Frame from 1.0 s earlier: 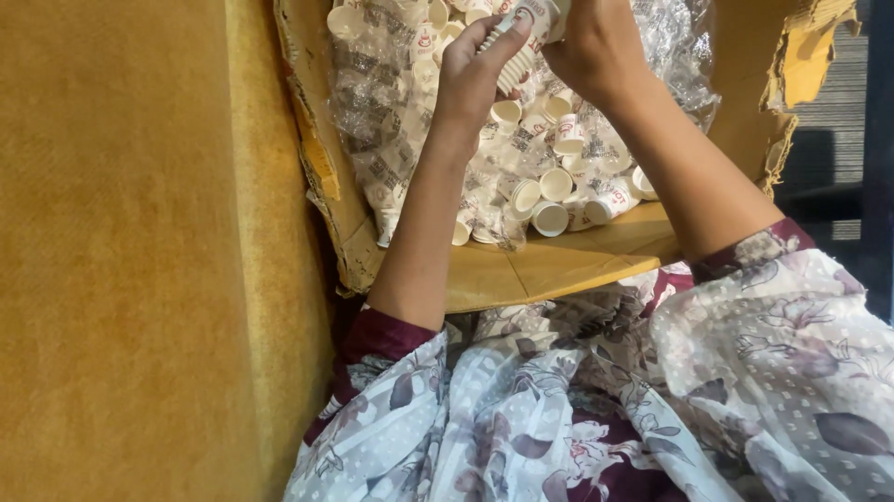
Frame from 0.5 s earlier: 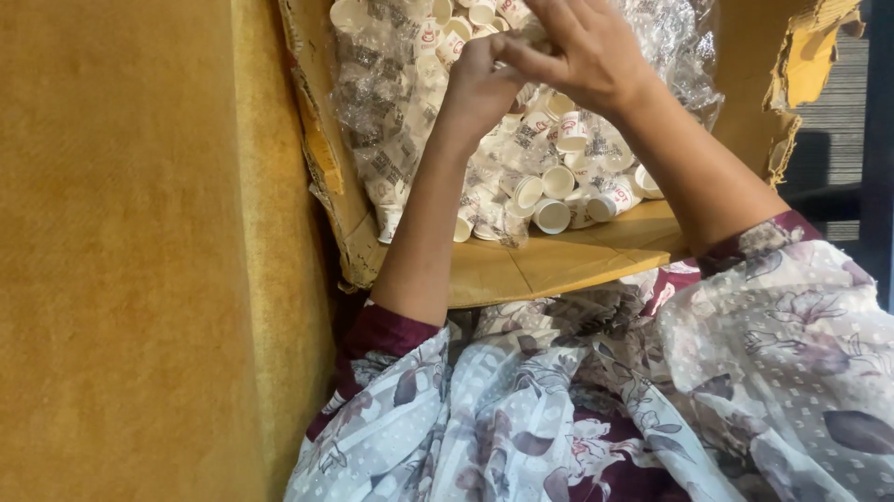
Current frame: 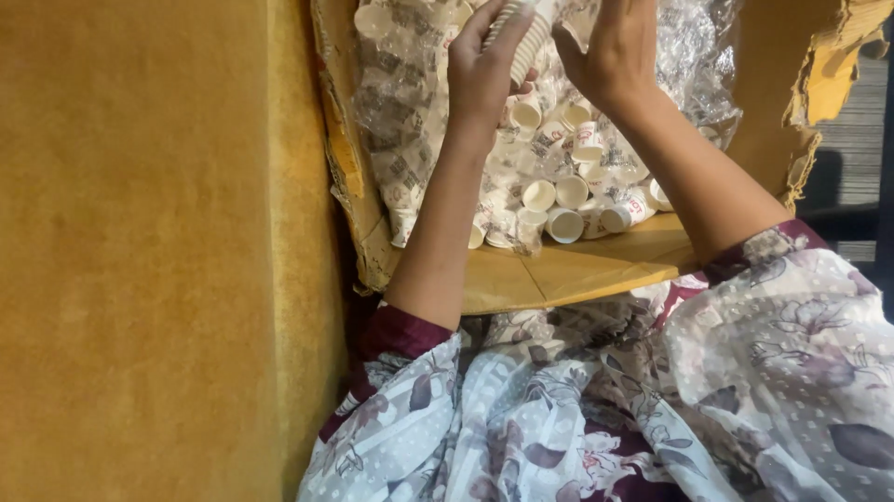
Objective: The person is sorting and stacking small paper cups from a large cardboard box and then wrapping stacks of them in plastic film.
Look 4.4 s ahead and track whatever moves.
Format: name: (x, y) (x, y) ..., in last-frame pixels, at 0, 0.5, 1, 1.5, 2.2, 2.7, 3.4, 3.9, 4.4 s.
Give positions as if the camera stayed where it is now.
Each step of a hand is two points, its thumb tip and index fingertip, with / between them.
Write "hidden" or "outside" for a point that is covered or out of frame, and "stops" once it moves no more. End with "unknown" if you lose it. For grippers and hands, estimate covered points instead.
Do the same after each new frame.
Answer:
stack of white paper cups: (521, 36) (527, 35) (534, 40) (501, 41) (507, 53) (517, 48) (513, 48) (505, 29) (521, 43)
left hand: (532, 18)/(526, 4) (514, 20)/(515, 4) (523, 19)/(522, 2) (510, 3)/(514, 5) (488, 13)/(494, 31) (503, 3)/(508, 27) (502, 3)/(510, 27) (499, 5)/(508, 6) (516, 13)/(523, 22)

